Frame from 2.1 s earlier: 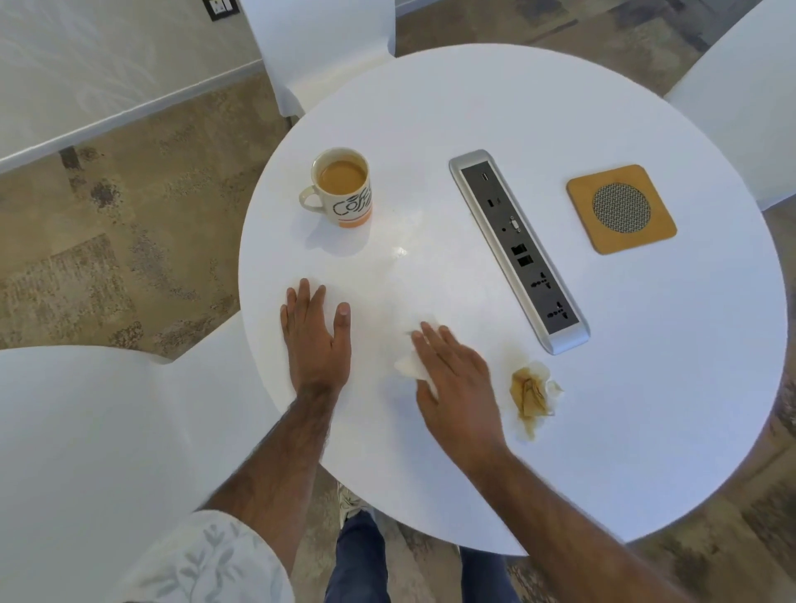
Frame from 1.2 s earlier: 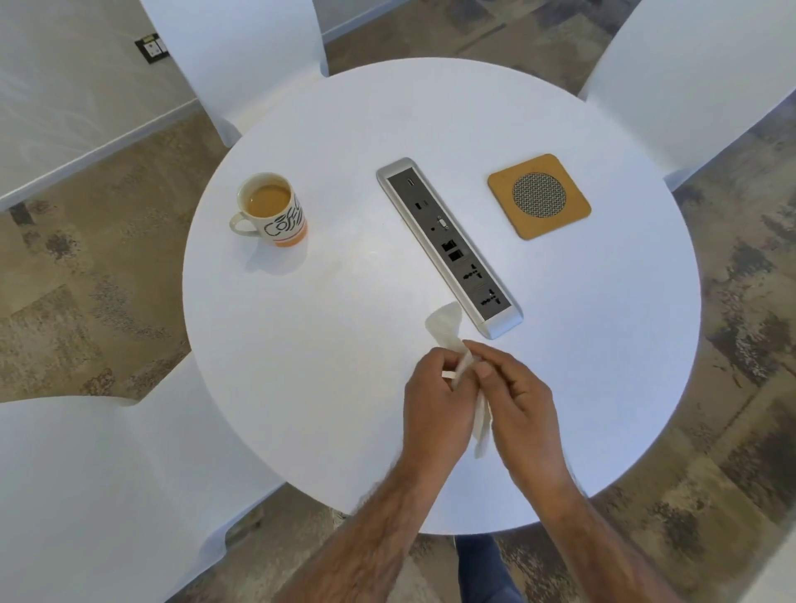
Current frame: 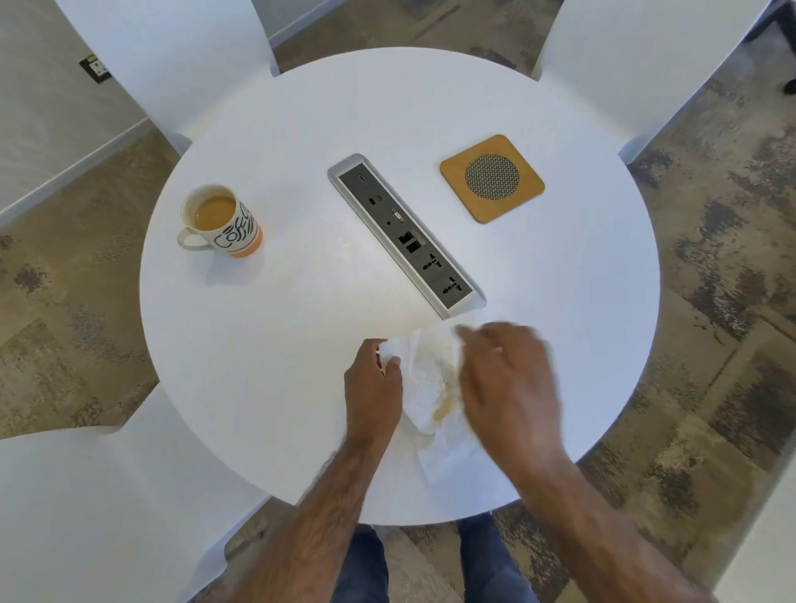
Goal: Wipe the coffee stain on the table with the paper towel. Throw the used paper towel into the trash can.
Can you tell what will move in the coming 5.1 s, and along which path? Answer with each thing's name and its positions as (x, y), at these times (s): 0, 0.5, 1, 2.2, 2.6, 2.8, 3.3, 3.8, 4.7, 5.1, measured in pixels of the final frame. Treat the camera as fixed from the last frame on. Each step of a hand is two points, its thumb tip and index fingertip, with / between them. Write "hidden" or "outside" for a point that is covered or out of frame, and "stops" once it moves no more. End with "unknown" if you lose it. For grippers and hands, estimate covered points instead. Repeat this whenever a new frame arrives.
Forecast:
white paper towel: (430, 388) (439, 394) (434, 361) (448, 390) (306, 340) (313, 283) (336, 257) (320, 409) (387, 389) (538, 400)
crumpled coffee-soaked paper towel: (445, 405) (436, 391) (431, 368) hidden hidden hidden hidden hidden hidden hidden
left hand: (388, 359)/(392, 346) (423, 378)/(421, 343) (433, 377)/(454, 355) (295, 396)/(274, 360) (271, 400)/(247, 364) (271, 398)/(246, 362) (270, 396)/(243, 362) (250, 398)/(238, 367) (357, 391)/(365, 361) (539, 393)/(552, 387)
right hand: (471, 356)/(468, 324) (456, 395)/(429, 369) (433, 370)/(437, 336) (409, 424)/(432, 378) (299, 389)/(296, 344) (293, 333)/(296, 291) (301, 294)/(313, 258) (321, 451)/(310, 405) (401, 417)/(376, 392) (556, 403)/(564, 393)

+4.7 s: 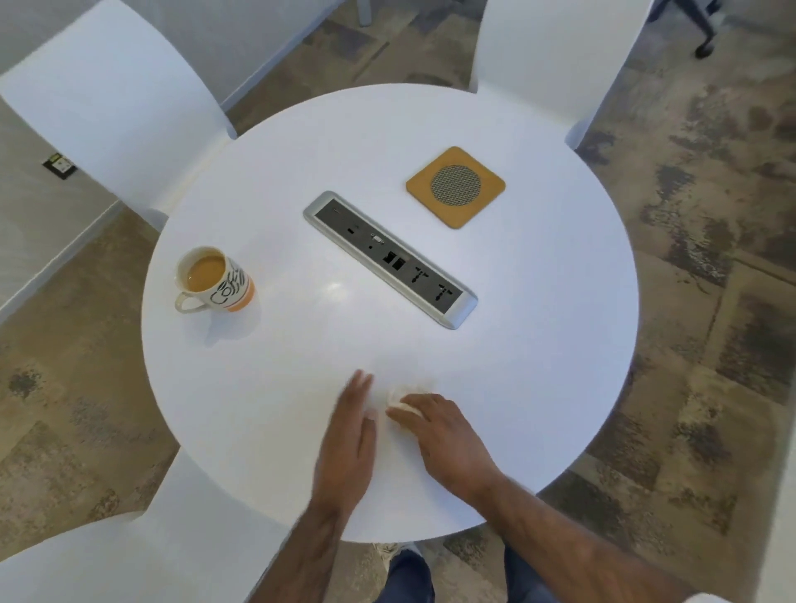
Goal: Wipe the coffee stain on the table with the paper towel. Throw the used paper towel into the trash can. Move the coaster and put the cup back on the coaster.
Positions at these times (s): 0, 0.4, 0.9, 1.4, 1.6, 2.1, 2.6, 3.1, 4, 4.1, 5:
white paper towel: (405, 400) (549, 376) (702, 363) (691, 373) (672, 373) (641, 357) (660, 361) hidden hidden hidden hidden
crumpled coffee-soaked paper towel: hidden hidden (704, 373) (694, 373) (674, 374) (642, 357) (658, 360) hidden hidden hidden hidden
square wooden coaster with mesh center: (455, 187) (455, 187) (455, 187) (455, 187) (455, 187) (455, 187) (455, 187) (455, 187) (455, 187) (455, 187) (458, 206)
left hand: (377, 408)/(379, 378) (547, 369)/(558, 361) (709, 363)/(730, 376) (684, 371)/(687, 387) (651, 357)/(649, 364) (630, 372)/(627, 369) (636, 380)/(631, 376) (646, 296)/(651, 304) (448, 219)/(453, 222) (446, 208)/(435, 216) (430, 226)/(418, 216)
right hand: (424, 424)/(395, 406) (565, 375)/(570, 364) (703, 383)/(707, 351) (689, 381)/(685, 373) (675, 380)/(672, 374) (647, 367)/(648, 364) (661, 389)/(659, 387) (667, 317)/(656, 320) (514, 199)/(519, 194) (505, 190)/(511, 182) (503, 212)/(493, 205)

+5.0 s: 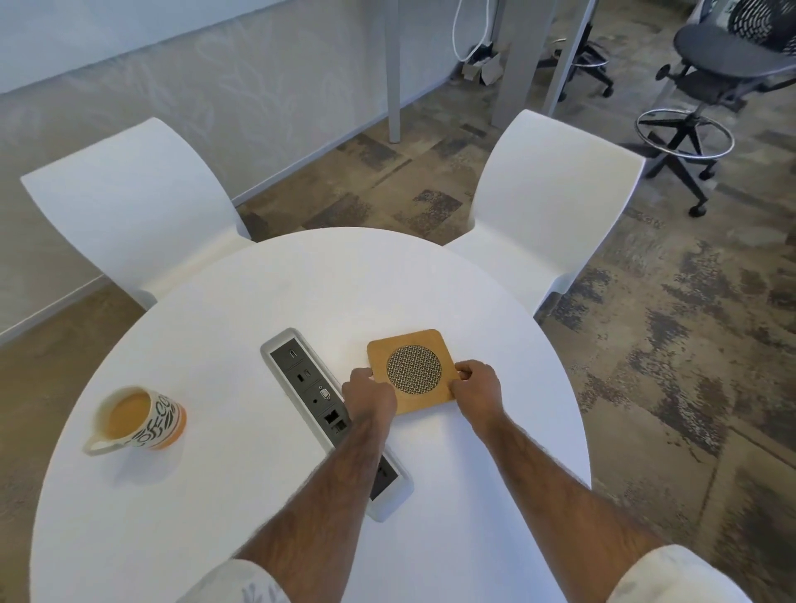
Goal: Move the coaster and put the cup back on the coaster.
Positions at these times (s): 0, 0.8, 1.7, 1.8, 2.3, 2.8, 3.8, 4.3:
square wooden coaster with mesh center: (413, 370) (224, 487) (221, 494) (221, 495) (218, 504) stops
white and orange coffee mug: (141, 418) (141, 418) (141, 418) (141, 418) (142, 414) (143, 414) (208, 476) (212, 480)
left hand: (375, 396)/(370, 377) (173, 544)/(173, 516) (174, 520)/(157, 509) (132, 495)/(125, 493) (92, 445)/(108, 444) (105, 437)/(102, 449) (168, 500)/(174, 507) (173, 503)/(181, 508)
right hand: (455, 391)/(447, 379) (276, 490)/(274, 471) (259, 484)/(270, 471) (229, 479)/(245, 453) (145, 453)/(157, 391) (139, 449)/(150, 398) (188, 525)/(206, 455) (188, 526)/(206, 460)

